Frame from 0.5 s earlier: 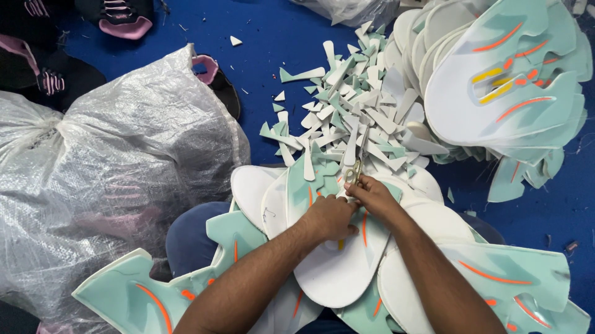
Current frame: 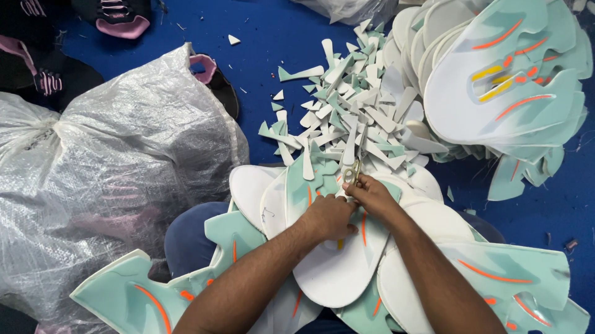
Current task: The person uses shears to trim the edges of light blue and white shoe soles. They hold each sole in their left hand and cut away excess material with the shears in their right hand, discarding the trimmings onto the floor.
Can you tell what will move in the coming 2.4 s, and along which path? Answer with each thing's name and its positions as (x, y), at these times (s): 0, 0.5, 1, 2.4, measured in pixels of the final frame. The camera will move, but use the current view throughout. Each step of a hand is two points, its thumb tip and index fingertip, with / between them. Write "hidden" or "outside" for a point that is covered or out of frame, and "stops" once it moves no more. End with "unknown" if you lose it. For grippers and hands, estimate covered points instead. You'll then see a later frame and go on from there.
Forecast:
metal shears with brass handles: (354, 170) (354, 171) (354, 171) (328, 166)
left hand: (353, 234)/(352, 208) (354, 234)/(351, 209) (354, 234)/(350, 211) (343, 158)/(351, 170)
right hand: (344, 185)/(343, 183) (343, 186)/(342, 183) (343, 186)/(343, 184) (351, 199)/(341, 191)

